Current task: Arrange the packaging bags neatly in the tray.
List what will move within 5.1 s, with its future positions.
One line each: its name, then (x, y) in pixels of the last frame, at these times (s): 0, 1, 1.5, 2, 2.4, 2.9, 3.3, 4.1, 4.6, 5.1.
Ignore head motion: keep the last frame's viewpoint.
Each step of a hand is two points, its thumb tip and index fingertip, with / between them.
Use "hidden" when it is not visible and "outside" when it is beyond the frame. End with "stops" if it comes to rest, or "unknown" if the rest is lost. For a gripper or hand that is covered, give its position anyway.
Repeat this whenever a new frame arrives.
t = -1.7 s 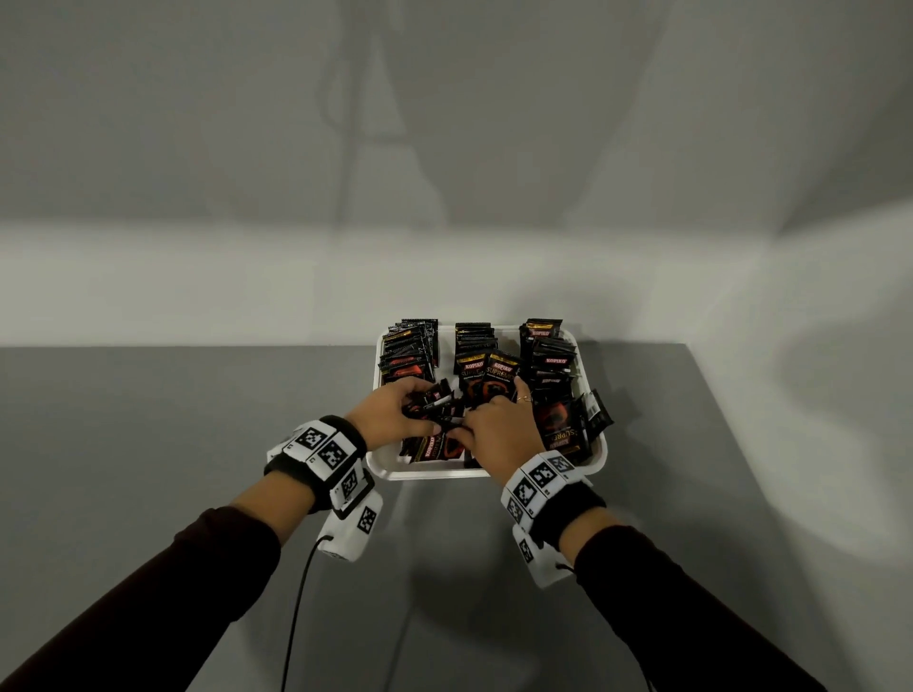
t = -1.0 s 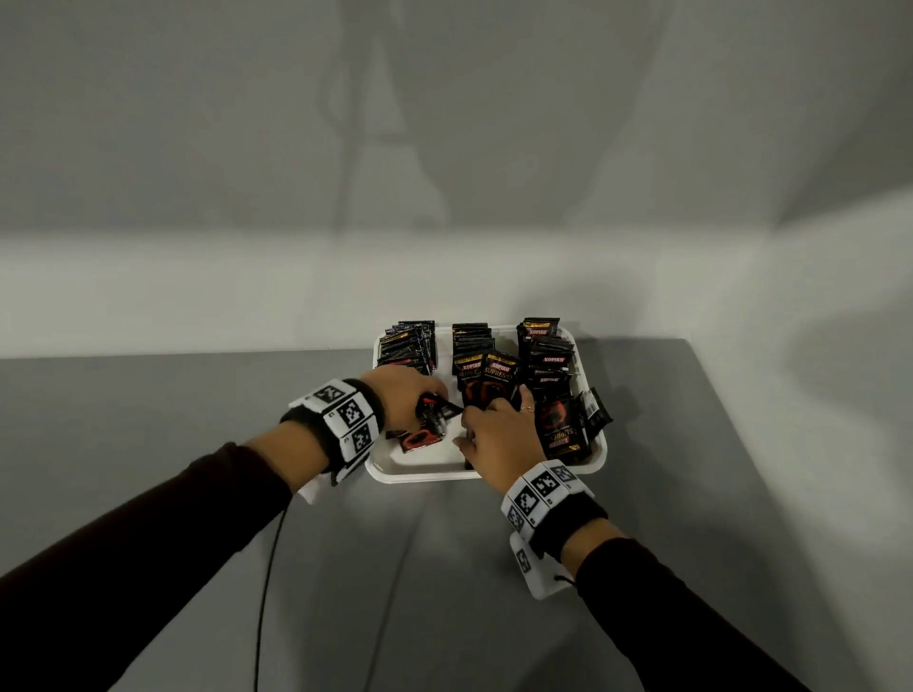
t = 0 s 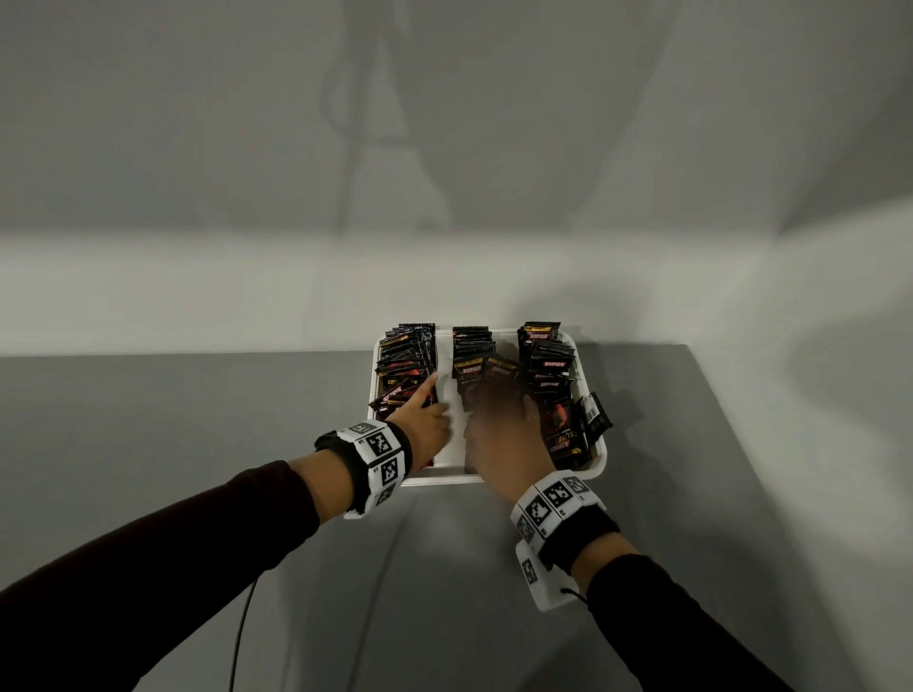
stack of black coffee sachets: hidden (476, 419) (485, 418) (483, 415) (475, 381) stops
left hand: (424, 449)/(448, 425) (482, 440)/(467, 397) (494, 439)/(465, 390) (486, 439)/(456, 396) (481, 398)/(455, 360) (480, 393)/(460, 367) (488, 400)/(446, 361) (478, 394)/(468, 367) (481, 391)/(451, 350) (480, 386)/(475, 356)
right hand: (473, 440)/(469, 440) (501, 450)/(485, 427) (512, 442)/(512, 438) (525, 440)/(522, 432) (528, 440)/(519, 426) (504, 454)/(523, 456) (501, 447)/(517, 450) (518, 346)/(512, 353) (494, 341)/(475, 348) (514, 379)/(484, 356)

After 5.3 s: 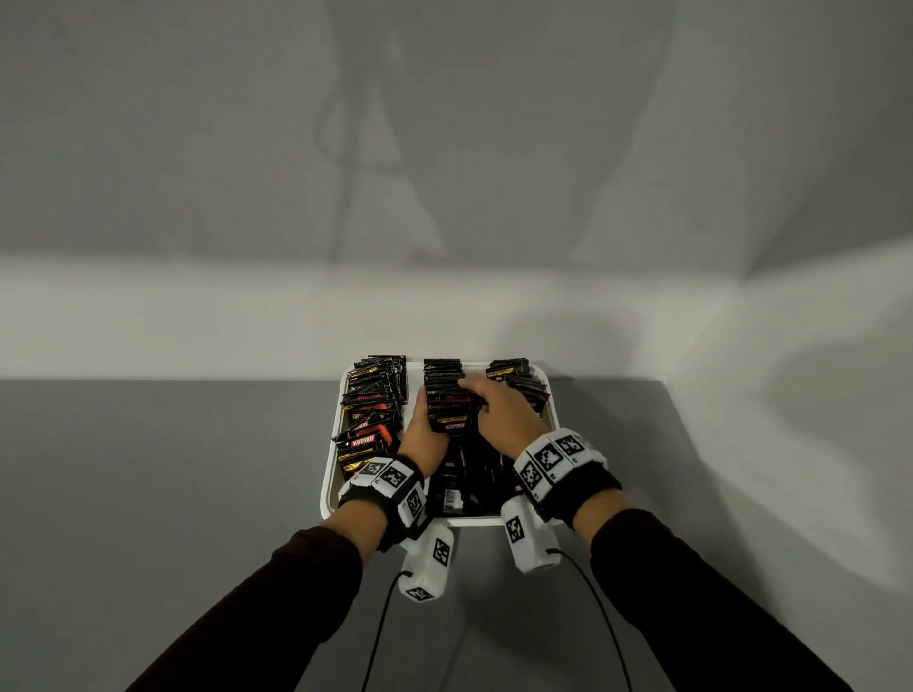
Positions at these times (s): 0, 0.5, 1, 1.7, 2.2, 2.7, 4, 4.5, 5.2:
few black and red coffee sachets: hidden (452, 492) (452, 492) (462, 469) (433, 430) (434, 438) (440, 442) (399, 483) (386, 478)
left hand: (451, 422)/(448, 390) (437, 427)/(435, 433) (429, 425)/(419, 455) (477, 488)/(437, 449) (462, 481)/(449, 473) (434, 462)/(436, 463) (427, 427)/(424, 400) (415, 407)/(426, 403) (493, 448)/(478, 435)
right hand: (483, 409)/(458, 381) (470, 484)/(465, 478) (486, 485)/(477, 481) (486, 520)/(481, 509) (480, 525)/(470, 503) (476, 538)/(484, 501) (467, 529)/(478, 499) (472, 524)/(472, 512) (504, 528)/(496, 495)

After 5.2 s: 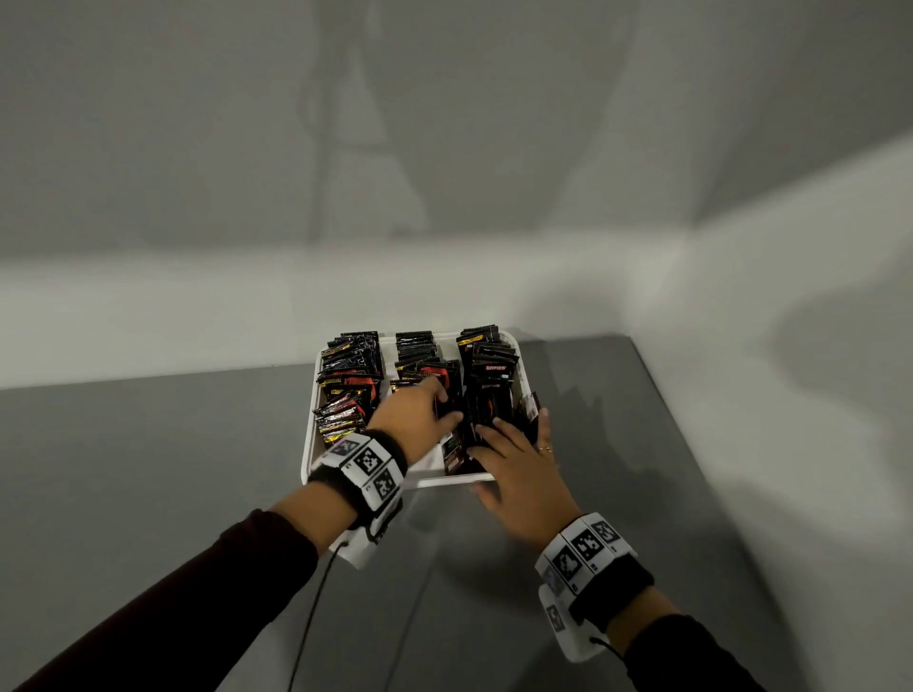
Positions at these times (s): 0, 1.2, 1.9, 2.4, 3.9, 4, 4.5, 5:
bunch of black and red coffee sachets: (448, 407) (460, 410) (460, 408) (446, 418) (439, 405) (438, 406) (419, 403) (418, 402)
left hand: (460, 410)/(446, 400) (458, 435)/(448, 388) (465, 431)/(449, 381) (449, 441)/(447, 401) (413, 428)/(396, 374) (413, 430)/(387, 373) (413, 426)/(377, 380) (400, 411)/(382, 379)
right hand: (475, 483)/(467, 454) (489, 488)/(489, 466) (459, 494)/(465, 463) (460, 501)/(470, 471) (434, 436)/(432, 425) (433, 438)/(439, 418) (432, 429)/(436, 402) (430, 422)/(429, 395)

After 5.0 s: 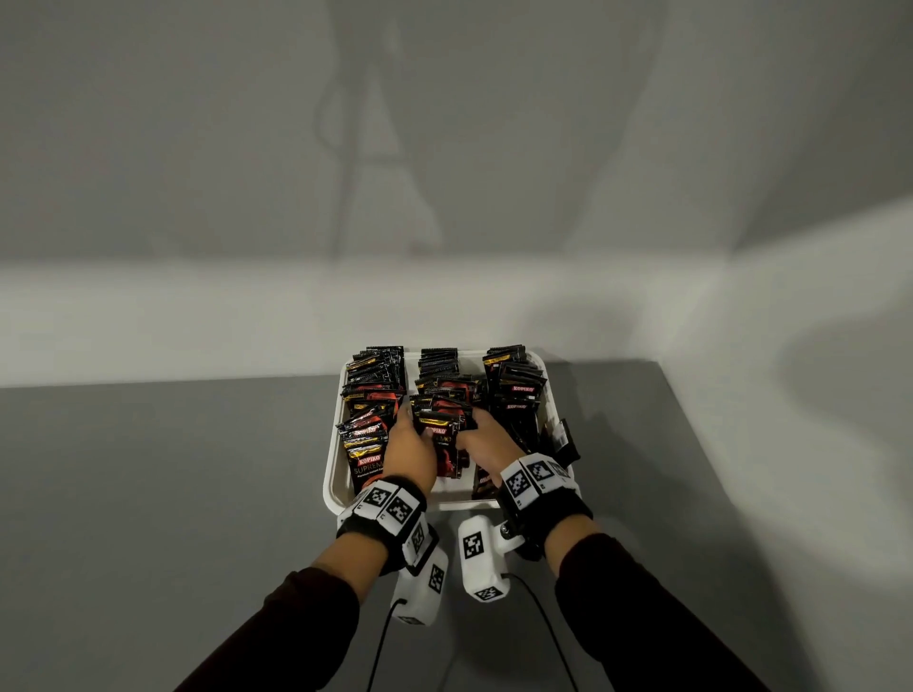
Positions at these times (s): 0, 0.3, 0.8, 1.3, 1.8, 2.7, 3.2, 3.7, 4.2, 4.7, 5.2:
thin stack of black coffee sachets: hidden hidden hidden hidden hidden (494, 441) (479, 440) (453, 500) (411, 497) (417, 464) (414, 492)
left hand: (424, 429)/(406, 395) (449, 451)/(413, 394) (443, 448)/(428, 396) (429, 430)/(432, 377) (533, 475)/(509, 420) (488, 450)/(495, 436) (475, 455)/(472, 419) (450, 514)/(447, 454) (385, 518)/(398, 464) (372, 468)/(395, 479) (381, 513)/(375, 528)
right hand: (454, 443)/(453, 414) (455, 435)/(476, 397) (454, 435)/(451, 405) (577, 436)/(566, 411) (546, 458)/(578, 425) (544, 456)/(557, 422) (555, 446)/(565, 422) (464, 494)/(468, 438) (429, 484)/(415, 463) (413, 495)/(410, 474) (414, 508)/(423, 483)

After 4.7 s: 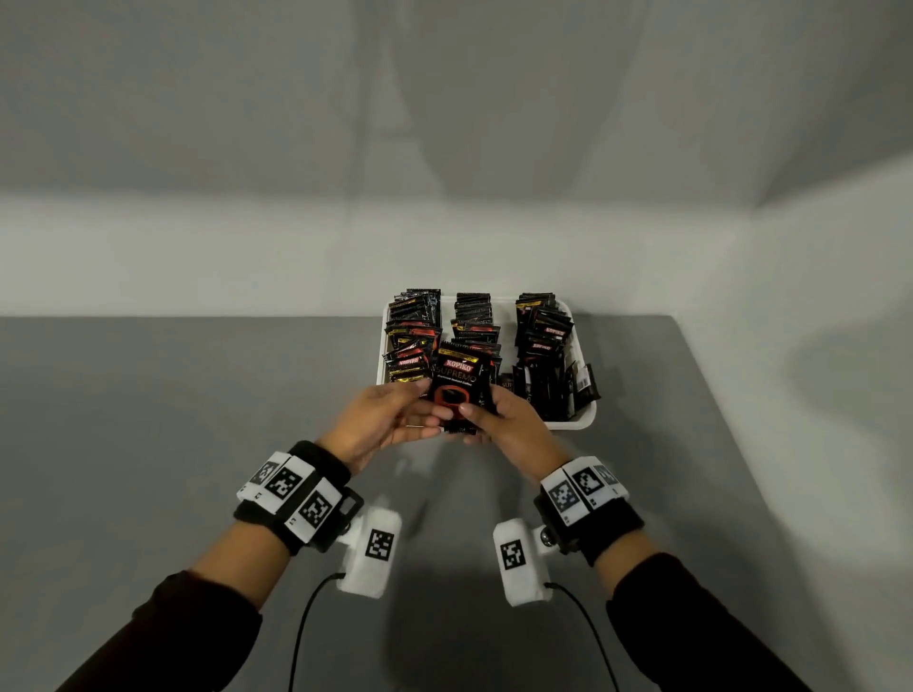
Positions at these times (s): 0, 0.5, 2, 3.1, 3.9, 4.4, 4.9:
thin stack of black coffee sachets: (459, 385) (454, 413) (480, 387) stops
black sachet with red cup print: (585, 385) (585, 385) (541, 380) (567, 382) (554, 387) (573, 378) (560, 384)
thick stack of black coffee sachets: hidden (540, 390) hidden (557, 382) (540, 379) (546, 378) (546, 388)
left hand: (426, 380)/(444, 393) (429, 423)/(425, 434) (414, 396)/(410, 349) (565, 375)/(530, 362) (539, 375)/(527, 376) (550, 373)/(529, 381) (546, 362)/(530, 377)
right hand: (459, 408)/(455, 392) (456, 423)/(462, 405) (535, 377)/(541, 361) (572, 401)/(568, 364) (567, 372)/(565, 369) (598, 366)/(596, 361) (562, 407)/(565, 400)

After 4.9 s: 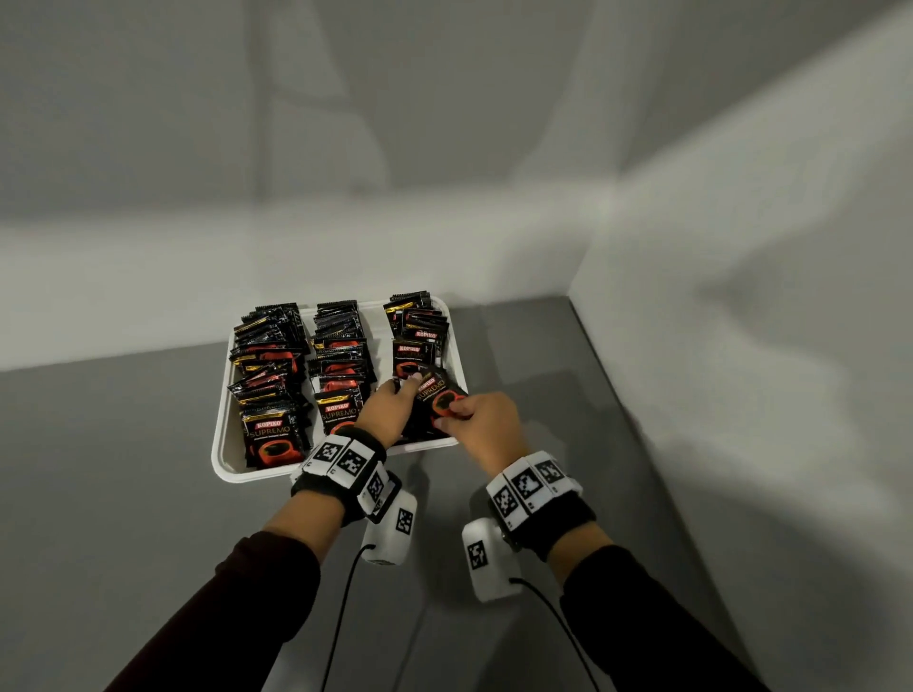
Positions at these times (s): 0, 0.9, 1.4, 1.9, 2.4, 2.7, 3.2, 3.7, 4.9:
thick stack of black coffee sachets: (418, 402) (425, 384) (426, 392) (424, 395) (429, 397) (431, 397) (425, 401) (418, 388) (420, 405)
black sachet with barcode: hidden hidden hidden hidden (392, 434) (394, 430) (373, 355) (369, 389) hidden
left hand: (419, 372)/(412, 388) (437, 406)/(413, 383) (431, 420)/(412, 383) (400, 411)/(411, 373) (408, 417)/(394, 387) (396, 400)/(391, 380) (371, 338)/(385, 335) (363, 376)/(361, 385) (406, 411)/(389, 378)
right hand: (436, 421)/(443, 411) (461, 397)/(468, 378) (436, 404)/(423, 376) (423, 413)/(418, 377) (428, 416)/(423, 382) (436, 415)/(426, 381) (434, 417)/(420, 377) (424, 396)/(418, 340) (438, 401)/(440, 377)

